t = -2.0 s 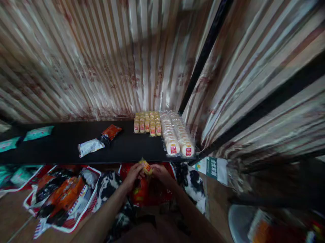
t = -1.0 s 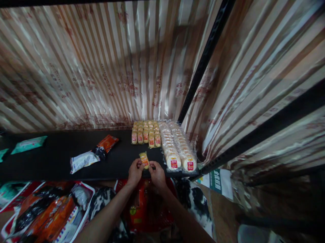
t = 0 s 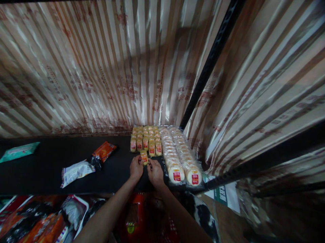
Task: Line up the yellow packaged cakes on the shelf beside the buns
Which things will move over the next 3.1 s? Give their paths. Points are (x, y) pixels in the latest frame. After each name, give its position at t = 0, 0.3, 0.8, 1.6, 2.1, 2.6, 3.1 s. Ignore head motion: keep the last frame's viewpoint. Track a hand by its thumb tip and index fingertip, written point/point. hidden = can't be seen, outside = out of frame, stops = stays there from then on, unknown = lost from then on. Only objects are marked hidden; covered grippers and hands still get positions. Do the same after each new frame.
yellow packaged cake: (144, 157) (144, 155) (145, 150) stops
left hand: (142, 161)/(142, 157) (142, 158)/(142, 154) (143, 152)/(142, 148) (144, 152)/(144, 150) (145, 152)/(145, 151) (144, 153)/(144, 151) (143, 163)/(145, 163)
right hand: (150, 165)/(148, 158) (153, 164)/(150, 153) (153, 165)/(151, 153) (153, 165)/(151, 154) (154, 165)/(152, 153) (154, 165)/(152, 154) (153, 169)/(148, 160)

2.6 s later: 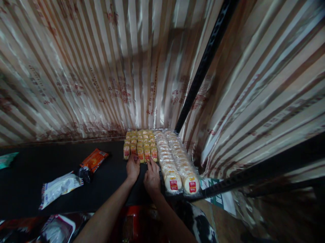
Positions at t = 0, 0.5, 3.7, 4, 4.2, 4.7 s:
left hand: (138, 159)/(138, 158) (137, 172)/(139, 172) unknown
right hand: (149, 173)/(147, 160) (148, 178)/(142, 168) (158, 214)/(155, 215) unknown

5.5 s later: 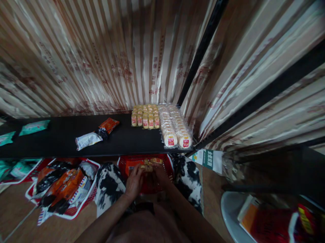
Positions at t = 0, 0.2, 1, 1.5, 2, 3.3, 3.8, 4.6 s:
yellow packaged cake: (146, 167) (145, 168) (143, 168) (143, 169) (143, 170) (142, 171) (141, 170) (142, 153)
left hand: (140, 177)/(145, 169) (138, 177)/(143, 170) (136, 176)/(141, 170) (138, 175)/(141, 170) (139, 176)/(140, 171) (138, 168)/(137, 169) (138, 162)/(138, 164) (142, 158)/(141, 155)
right hand: (152, 166)/(152, 166) (151, 165)/(150, 165) (149, 165)/(147, 165) (148, 162)/(147, 164) (148, 162)/(147, 165) (147, 165)/(149, 172) (145, 172)/(144, 171) (143, 159)/(143, 158)

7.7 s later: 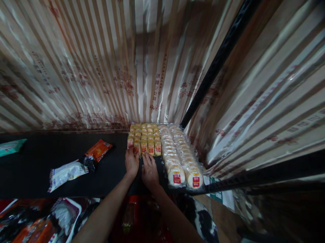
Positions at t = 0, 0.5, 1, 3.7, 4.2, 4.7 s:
left hand: (137, 152)/(135, 148) (136, 154)/(133, 148) (139, 178)/(144, 177) unknown
right hand: (144, 167)/(142, 154) (144, 167)/(141, 157) (147, 181)/(141, 172) unknown

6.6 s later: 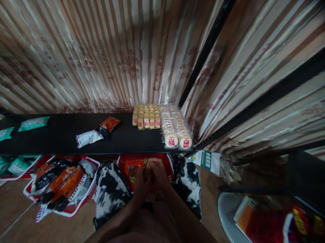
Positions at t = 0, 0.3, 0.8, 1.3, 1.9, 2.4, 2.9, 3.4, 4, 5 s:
yellow packaged cake: (148, 165) (147, 165) (144, 166) (142, 167) (137, 167) (140, 159) (140, 154) (135, 145) (133, 138) (134, 125)
left hand: (149, 174)/(147, 167) (147, 172)/(146, 168) (140, 169)/(144, 170) (136, 165)/(138, 170) (138, 160)/(137, 170) (137, 160)/(138, 165) (139, 159)/(139, 157) (138, 149)/(135, 147) (134, 140)/(131, 139) (136, 127)/(132, 125)
right hand: (151, 162)/(151, 162) (152, 161)/(150, 161) (151, 165)/(148, 162) (149, 168)/(145, 161) (143, 173)/(142, 165) (141, 166)/(144, 164) (141, 159)/(143, 159) (140, 152)/(139, 151) (140, 143)/(137, 140) (140, 135)/(140, 127)

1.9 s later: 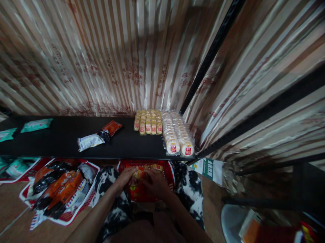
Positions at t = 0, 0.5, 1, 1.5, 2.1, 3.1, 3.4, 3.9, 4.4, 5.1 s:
yellow packaged cake: (138, 174) (141, 166) (142, 160) (136, 151) (134, 143) (136, 130) stops
left hand: (139, 166)/(138, 177) (139, 166)/(139, 171) (141, 165)/(140, 163) (139, 154)/(136, 152) (135, 145)/(132, 144) (137, 132)/(134, 130) (138, 130)/(134, 127) (139, 130)/(135, 128) stops
right hand: (144, 180)/(143, 172) (142, 172)/(145, 171) (143, 166)/(145, 166) (141, 158)/(140, 157) (142, 148)/(138, 145) (141, 140)/(142, 133) stops

